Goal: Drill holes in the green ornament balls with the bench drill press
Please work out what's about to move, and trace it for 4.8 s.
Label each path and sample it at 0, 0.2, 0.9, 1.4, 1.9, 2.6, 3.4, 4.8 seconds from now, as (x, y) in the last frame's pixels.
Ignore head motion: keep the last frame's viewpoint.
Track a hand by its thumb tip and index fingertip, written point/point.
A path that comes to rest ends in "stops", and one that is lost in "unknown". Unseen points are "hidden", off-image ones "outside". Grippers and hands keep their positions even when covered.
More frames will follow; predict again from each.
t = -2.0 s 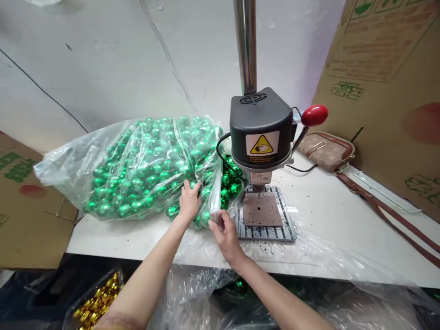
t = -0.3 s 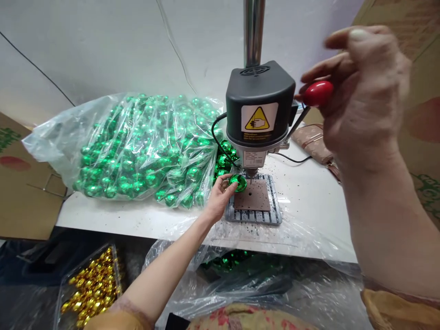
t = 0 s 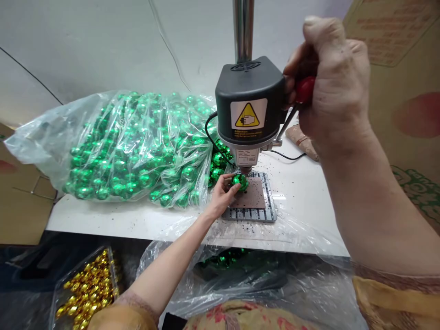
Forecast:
drill press lever with red knob: (299, 108) (296, 113) (287, 134) (285, 145) (284, 148) (284, 146) (285, 142) (281, 141)
green ornament ball: (239, 183) (242, 185) (246, 188) (247, 189) (248, 189) (247, 189) hidden hidden
left hand: (241, 183)/(235, 176) (245, 187)/(238, 177) (252, 195)/(244, 181) (252, 195)/(244, 181) (252, 196)/(245, 181) (253, 195)/(245, 180) (214, 181)/(224, 170) (251, 192)/(246, 179)

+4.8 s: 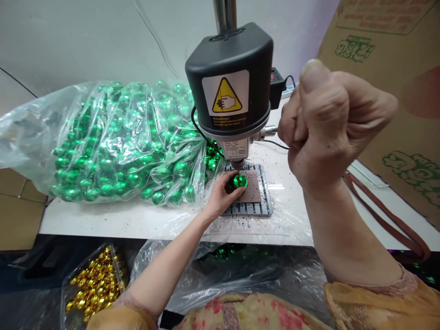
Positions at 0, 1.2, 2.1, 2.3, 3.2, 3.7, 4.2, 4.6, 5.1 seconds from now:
drill press lever with red knob: (275, 130) (274, 140) (272, 130) (271, 130) (277, 130) (278, 130) (276, 138) (275, 139) (275, 144)
green ornament ball: (240, 182) (241, 182) (225, 272) hidden hidden hidden hidden hidden hidden
green ornament ball: hidden hidden hidden hidden (232, 180) (240, 183) stops
left hand: (245, 186)/(240, 173) (246, 186)/(239, 172) (234, 232)/(231, 222) (211, 175)/(219, 166) (237, 186)/(230, 172) (247, 187)/(240, 172) stops
right hand: (303, 71)/(312, 137) (285, 156)/(310, 186) (304, 77)/(308, 142) (304, 76)/(301, 144) (305, 78)/(314, 142) (302, 76)/(312, 142) (297, 130)/(298, 175) (288, 153)/(305, 183) (279, 165)/(297, 190)

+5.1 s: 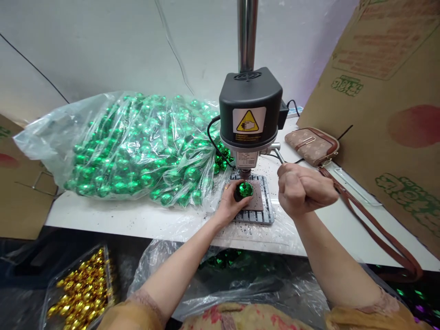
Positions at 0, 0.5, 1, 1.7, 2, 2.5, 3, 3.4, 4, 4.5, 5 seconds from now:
drill press lever with red knob: (280, 157) (280, 143) (279, 143) (282, 145) (283, 145) (282, 146) (281, 151) (280, 152) (281, 145) stops
green ornament ball: (245, 191) (234, 257) hidden hidden hidden hidden hidden hidden hidden hidden hidden
green ornament ball: hidden hidden hidden (237, 188) (242, 189) (245, 190) (245, 190) (245, 190) (241, 193) hidden hidden
left hand: (250, 195)/(243, 181) (244, 280)/(236, 253) (215, 172)/(220, 166) (242, 195)/(240, 180) (245, 195)/(242, 179) (250, 196)/(244, 180) (251, 197)/(243, 180) (251, 197)/(244, 181) (247, 198)/(238, 185) (212, 192)/(222, 186) (227, 185)/(225, 173)
right hand: (283, 173)/(297, 195) (300, 99)/(301, 143) (300, 102)/(297, 144) (301, 96)/(303, 146) (301, 101)/(303, 148) (299, 106)/(303, 149) (298, 146)/(298, 180) (292, 161)/(305, 187) (304, 110)/(305, 154) (300, 108)/(305, 152) (301, 114)/(303, 155)

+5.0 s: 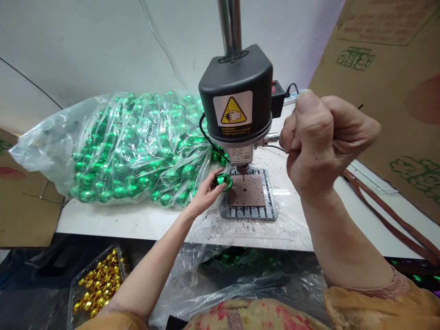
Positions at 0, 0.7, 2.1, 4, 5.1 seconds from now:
green ornament ball: (224, 182) (232, 187) (245, 186) hidden hidden
left hand: (225, 182)/(224, 169) (236, 190)/(239, 179) (251, 192)/(242, 177) unknown
right hand: (296, 96)/(302, 148) (296, 113)/(284, 145) (296, 122)/(297, 168) (293, 103)/(295, 151) (298, 108)/(301, 154)

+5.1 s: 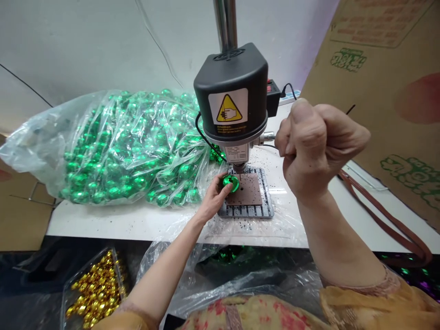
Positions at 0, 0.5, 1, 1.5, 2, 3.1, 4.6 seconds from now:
green ornament ball: (231, 184) (238, 183) (242, 185) (242, 184) (243, 186) hidden hidden
left hand: (232, 183)/(229, 174) (241, 185)/(236, 175) (246, 189)/(240, 176) (247, 188)/(240, 176) (247, 189)/(240, 177) (222, 165)/(227, 155) (248, 192)/(239, 178)
right hand: (294, 106)/(296, 152) (293, 104)/(297, 154) (293, 126)/(295, 167) (285, 152)/(305, 182) (278, 161)/(299, 189) (294, 83)/(293, 138) (292, 84)/(297, 142)

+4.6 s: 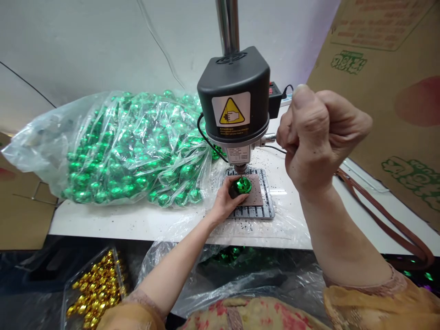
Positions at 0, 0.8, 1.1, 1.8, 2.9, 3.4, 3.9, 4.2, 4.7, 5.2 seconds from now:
green ornament ball: hidden hidden hidden hidden hidden (221, 179) (236, 184) (242, 185) stops
right hand: (294, 88)/(298, 144) (289, 153)/(303, 181) (281, 160)/(303, 187) (292, 88)/(297, 140) (293, 93)/(293, 143) (295, 93)/(295, 145) (297, 98)/(292, 147) (297, 100)/(289, 145) (296, 130)/(294, 170) (286, 153)/(302, 181)

